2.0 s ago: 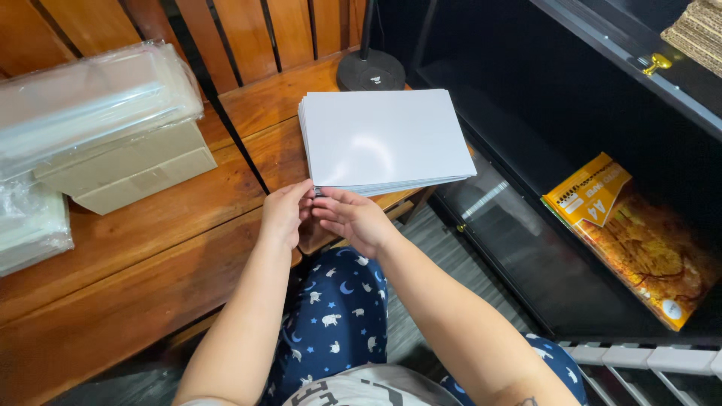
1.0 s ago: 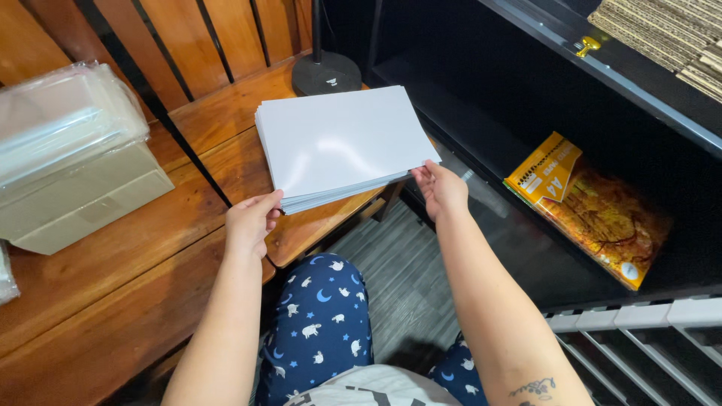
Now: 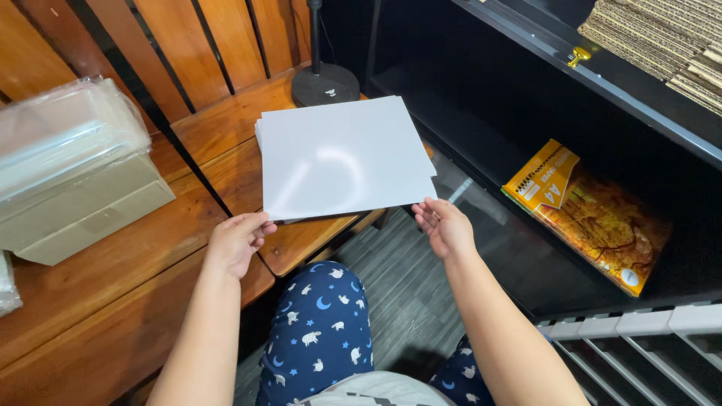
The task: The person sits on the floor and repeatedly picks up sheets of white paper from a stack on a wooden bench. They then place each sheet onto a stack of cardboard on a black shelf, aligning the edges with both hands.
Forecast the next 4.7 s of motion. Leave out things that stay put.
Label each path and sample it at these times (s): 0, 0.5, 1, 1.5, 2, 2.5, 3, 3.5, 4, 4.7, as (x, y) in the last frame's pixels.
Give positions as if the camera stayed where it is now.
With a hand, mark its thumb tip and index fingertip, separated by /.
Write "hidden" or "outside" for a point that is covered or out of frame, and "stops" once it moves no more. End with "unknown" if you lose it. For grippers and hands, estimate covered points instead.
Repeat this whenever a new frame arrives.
glossy white paper sheet: (344, 159) (343, 161) (345, 160) (414, 126) outside outside outside outside outside outside
left hand: (268, 216)/(266, 218) (272, 194)/(264, 191) (270, 188)/(262, 183) (271, 130)/(270, 119) outside outside outside outside outside outside
right hand: (427, 198)/(429, 201) (424, 187)/(427, 183) (428, 192)/(432, 183) (537, 163)/(536, 150) outside outside outside outside outside outside

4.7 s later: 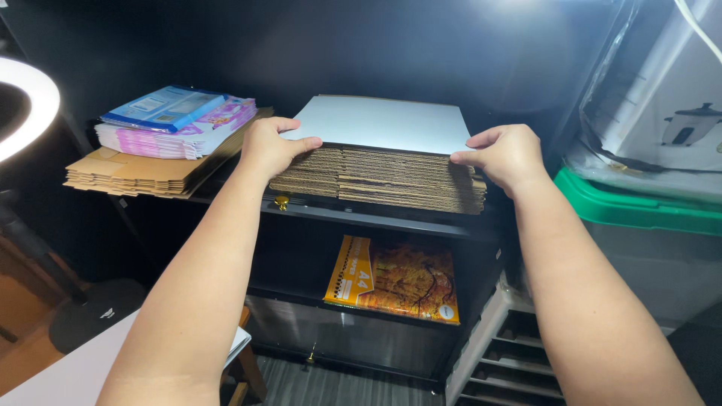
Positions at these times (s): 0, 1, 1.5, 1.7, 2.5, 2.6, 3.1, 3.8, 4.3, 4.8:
glossy white paper sheet: (81, 374) (81, 374) (81, 374) (81, 374) outside outside outside outside outside outside
left hand: (320, 145)/(296, 122) (324, 169)/(301, 140) (169, 372)/(161, 359) outside outside outside outside outside outside outside
right hand: (454, 159)/(472, 144) (450, 172)/(464, 158) (323, 252)/(329, 238) (251, 310)/(247, 305) outside outside outside (158, 405)/outside (220, 360)/(228, 360) (232, 366)/(239, 350)

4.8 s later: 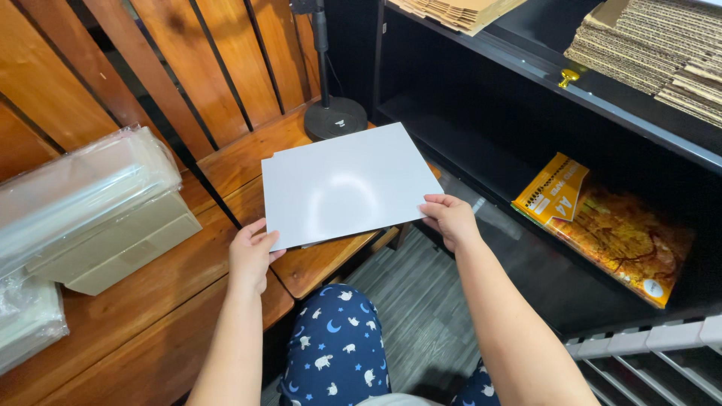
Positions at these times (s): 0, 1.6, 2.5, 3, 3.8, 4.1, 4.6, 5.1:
glossy white paper sheet: (347, 186) (442, 131) outside outside outside outside outside outside
right hand: (420, 205)/(426, 197) (557, 182)/(553, 152) outside outside outside outside outside outside

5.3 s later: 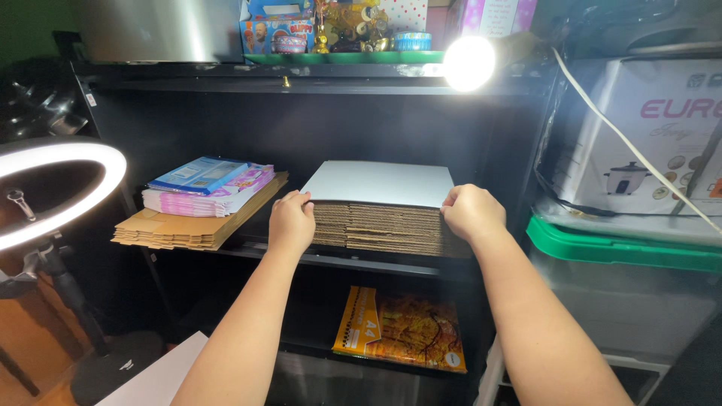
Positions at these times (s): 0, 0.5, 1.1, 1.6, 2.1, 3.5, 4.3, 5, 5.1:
glossy white paper sheet: (158, 379) (158, 379) (158, 379) (158, 379) (158, 379) (158, 379) (158, 379) outside outside
left hand: (310, 206)/(309, 196) (308, 227)/(309, 197) (313, 241)/(312, 206) (291, 327)/(292, 302) outside outside outside outside outside
right hand: (447, 208)/(446, 211) (445, 220)/(443, 212) (444, 243)/(438, 209) (339, 290)/(331, 268) outside/(219, 401) outside stops

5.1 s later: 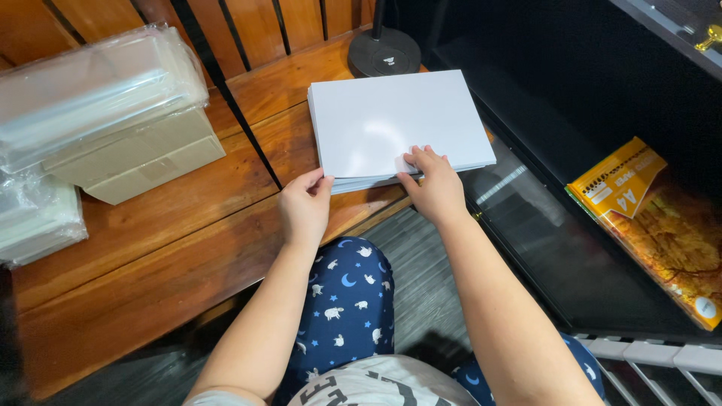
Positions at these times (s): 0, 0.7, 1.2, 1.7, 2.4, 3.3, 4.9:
glossy white paper sheet: (398, 124) (400, 124) (398, 123) (399, 122) (398, 114) (397, 122) (425, 139)
left hand: (330, 179)/(322, 171) (333, 180)/(322, 172) (334, 169)/(322, 164) (336, 157)/(317, 147) (332, 149)/(316, 132) (332, 165)/(314, 144) unknown
right hand: (399, 176)/(406, 158) (399, 176)/(406, 158) (399, 173)/(408, 161) (359, 173)/(352, 171) (421, 154)/(416, 156) (493, 142)/(497, 135) (513, 181)/(512, 169)

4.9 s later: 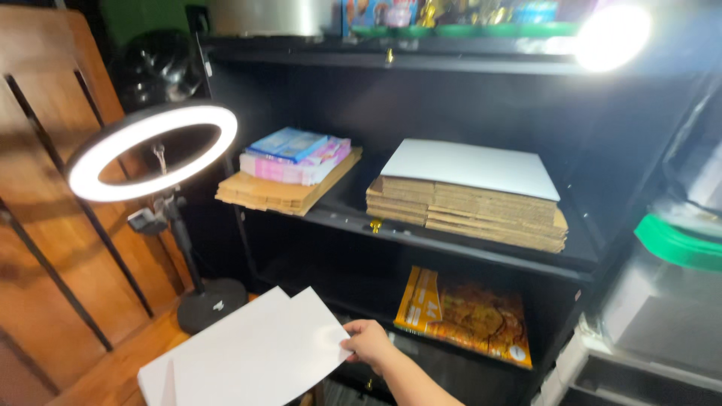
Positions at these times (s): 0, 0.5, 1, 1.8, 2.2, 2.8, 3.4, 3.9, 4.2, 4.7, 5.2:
glossy white paper sheet: (257, 355) (296, 255) (427, 164) (460, 154) (463, 156) (459, 161) (459, 163) (459, 163) (457, 163) (462, 164) (465, 165)
right hand: (343, 345)/(337, 336) (406, 246)/(395, 229) (516, 185)/(517, 172) (536, 172)/(540, 165) (542, 170)/(543, 163) (540, 179)/(537, 175) (537, 188)/(535, 180) (516, 193)/(532, 188) (515, 194)/(534, 190) (517, 195)/(534, 192) (502, 204)/(521, 190)

